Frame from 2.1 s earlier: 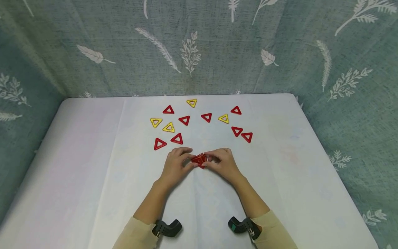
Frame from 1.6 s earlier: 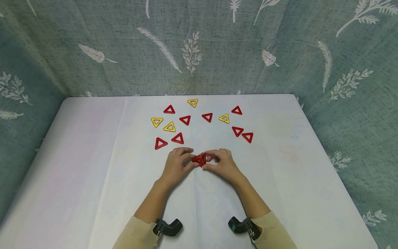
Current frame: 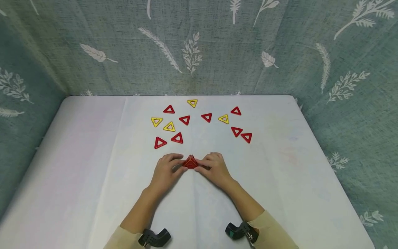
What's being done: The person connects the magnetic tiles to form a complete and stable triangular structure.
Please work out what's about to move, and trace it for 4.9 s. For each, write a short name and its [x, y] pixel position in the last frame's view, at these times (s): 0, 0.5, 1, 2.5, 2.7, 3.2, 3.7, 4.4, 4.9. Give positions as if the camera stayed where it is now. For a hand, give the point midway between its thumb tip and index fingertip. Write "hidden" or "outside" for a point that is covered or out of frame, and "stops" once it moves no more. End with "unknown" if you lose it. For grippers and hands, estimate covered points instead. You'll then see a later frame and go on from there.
red magnetic tile pyramid: [191, 163] [180, 164] [167, 164] [132, 156] [130, 152] [130, 144] [129, 141] stops
left hand: [181, 165] [170, 166] [157, 167] [121, 161] [120, 158] [119, 147] [117, 145] [120, 160] [131, 162]
right hand: [190, 165] [180, 165] [167, 165] [132, 157] [130, 155] [130, 149] [131, 149] [138, 152] [152, 152]

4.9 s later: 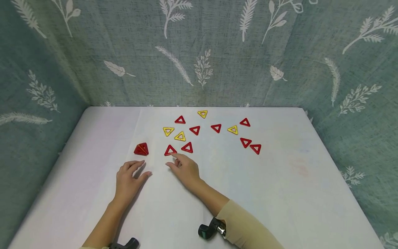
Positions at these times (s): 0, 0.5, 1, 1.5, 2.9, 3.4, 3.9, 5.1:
red triangular magnetic tile: [170, 151] [170, 151] [170, 151] [171, 150] [172, 157] [174, 162] [179, 163] [186, 165]
red triangular magnetic tile: [187, 148] [187, 148] [187, 148] [187, 146] [189, 154] [193, 159] [194, 163] [195, 165]
left hand: [143, 168] [157, 159] [161, 152] [165, 151] [170, 156] [172, 161] [178, 163] [184, 164]
right hand: [164, 159] [170, 153] [171, 150] [184, 146] [184, 153] [187, 159] [189, 163] [189, 164]

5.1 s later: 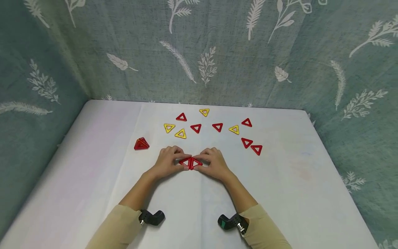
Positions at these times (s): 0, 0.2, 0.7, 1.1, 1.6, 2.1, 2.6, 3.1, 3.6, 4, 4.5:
right hand: [189, 162] [190, 162] [191, 161] [194, 156] [202, 154] [215, 152] [228, 149] [247, 146] [255, 147] [254, 150] [252, 153]

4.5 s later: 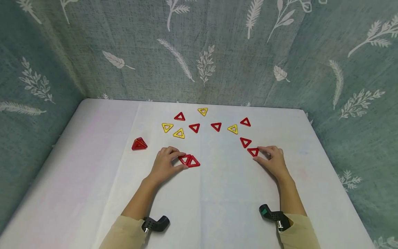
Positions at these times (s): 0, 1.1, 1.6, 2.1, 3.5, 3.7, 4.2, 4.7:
red triangular magnetic tile: [185, 160] [192, 162] stops
red triangular magnetic tile: [193, 162] [200, 165] stops
red triangular magnetic tile: [253, 151] [244, 156] [235, 159] [227, 160] [208, 163] stops
left hand: [181, 160] [188, 162] stops
right hand: [250, 153] [241, 157] [233, 159] [225, 161] [206, 163] [206, 163] [211, 161] [218, 156]

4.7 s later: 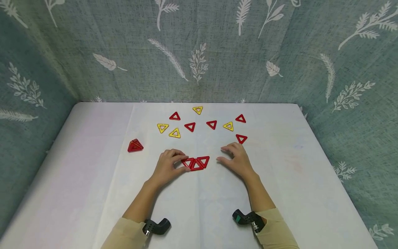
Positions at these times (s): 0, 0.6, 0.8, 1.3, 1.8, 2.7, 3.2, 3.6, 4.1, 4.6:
red triangular magnetic tile: [241, 138] [241, 138] [240, 139] [241, 138] [242, 139] [229, 152] [222, 160] [218, 164] [213, 169] [211, 170]
right hand: [214, 154] [228, 144] [232, 142] [237, 140] [237, 140] [225, 153] [217, 162] [214, 166] [209, 170] [206, 170]

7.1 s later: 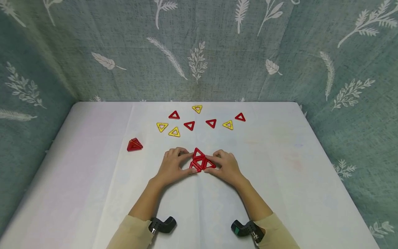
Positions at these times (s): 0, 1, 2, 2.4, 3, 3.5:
red triangular magnetic tile: [195, 167] [196, 174] stops

